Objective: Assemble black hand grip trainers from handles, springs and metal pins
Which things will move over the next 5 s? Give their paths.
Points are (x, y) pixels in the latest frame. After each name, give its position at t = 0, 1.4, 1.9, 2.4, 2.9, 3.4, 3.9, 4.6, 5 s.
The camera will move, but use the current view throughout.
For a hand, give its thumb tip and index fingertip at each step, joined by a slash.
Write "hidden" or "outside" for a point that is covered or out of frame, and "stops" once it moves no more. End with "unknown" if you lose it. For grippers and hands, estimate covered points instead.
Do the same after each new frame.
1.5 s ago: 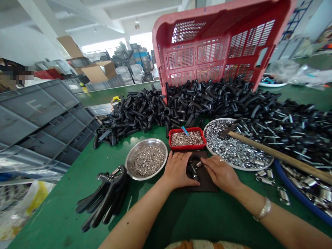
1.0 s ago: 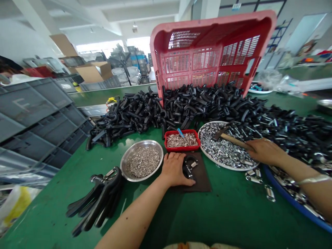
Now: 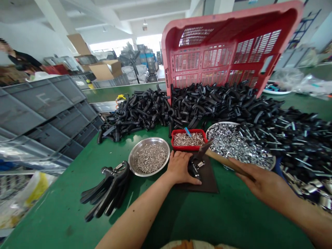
wooden-handled hammer: (240, 170) (264, 160) stops
blue tweezers: (189, 133) (189, 133) (207, 136) (208, 154) (199, 158) (210, 156) (213, 143) (191, 131) (191, 131)
left hand: (202, 186)/(193, 155) (190, 158)/(186, 151) (189, 157)/(185, 152) (188, 157)/(185, 152) (188, 157)/(185, 151) (188, 157)/(185, 151) (190, 158)/(187, 151) (158, 160)/(158, 161) (155, 157)/(156, 154)
right hand: (241, 173)/(231, 158) (192, 137)/(191, 136) (201, 138)/(201, 137) (203, 156)/(206, 154) (196, 157)/(200, 156) (202, 158)/(206, 155) (203, 145)/(207, 142) (162, 153)/(163, 152) (159, 153)/(159, 154)

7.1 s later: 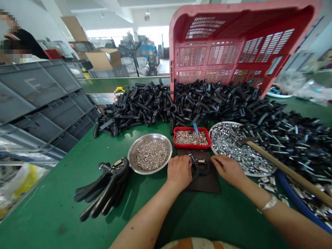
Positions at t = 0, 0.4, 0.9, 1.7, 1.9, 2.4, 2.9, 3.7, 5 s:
left hand: (190, 164)/(189, 163) (189, 164)/(190, 163) (191, 162)/(191, 163) (160, 148)/(161, 148) (165, 147)/(167, 146) (197, 164)/(197, 163) (198, 162)/(198, 162) (199, 162)/(197, 164) (195, 170)/(195, 166)
right hand: (213, 160)/(210, 159) (201, 153)/(197, 153) (194, 159)/(193, 160) (208, 160)/(208, 161) (208, 161)/(207, 161) (210, 162)/(209, 164) (212, 163)/(210, 165) (213, 165)/(210, 164) (161, 149)/(162, 150)

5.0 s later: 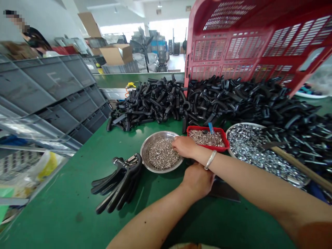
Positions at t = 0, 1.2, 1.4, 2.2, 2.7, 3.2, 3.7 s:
black hand grip trainer: (213, 178) (213, 176) (212, 176) (213, 177) (217, 175) stops
wooden-handled hammer: (300, 167) (300, 167) (300, 167) (300, 167) (329, 182) outside outside
right hand: (175, 148)/(175, 149) (220, 170)/(214, 167) (219, 170)/(214, 166) (218, 173)/(211, 168) (309, 180)/(309, 172) outside/(329, 191) (326, 220)/(326, 192)

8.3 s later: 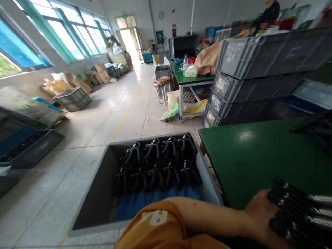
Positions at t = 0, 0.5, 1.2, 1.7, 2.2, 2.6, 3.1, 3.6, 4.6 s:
stack of black hand grip trainers: (225, 196) (175, 179) (113, 159) (117, 159) (120, 158) (120, 156) (121, 156) (122, 156) (119, 159)

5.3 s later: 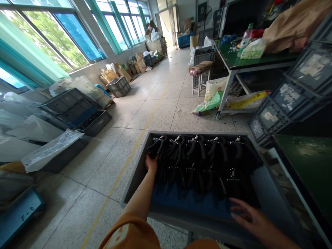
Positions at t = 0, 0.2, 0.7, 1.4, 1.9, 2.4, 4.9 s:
left hand: (157, 156)/(149, 152) (159, 160)/(151, 152) (158, 156)/(150, 152) (152, 146)/(149, 146) (172, 150)/(168, 146) (175, 150)/(172, 148) unknown

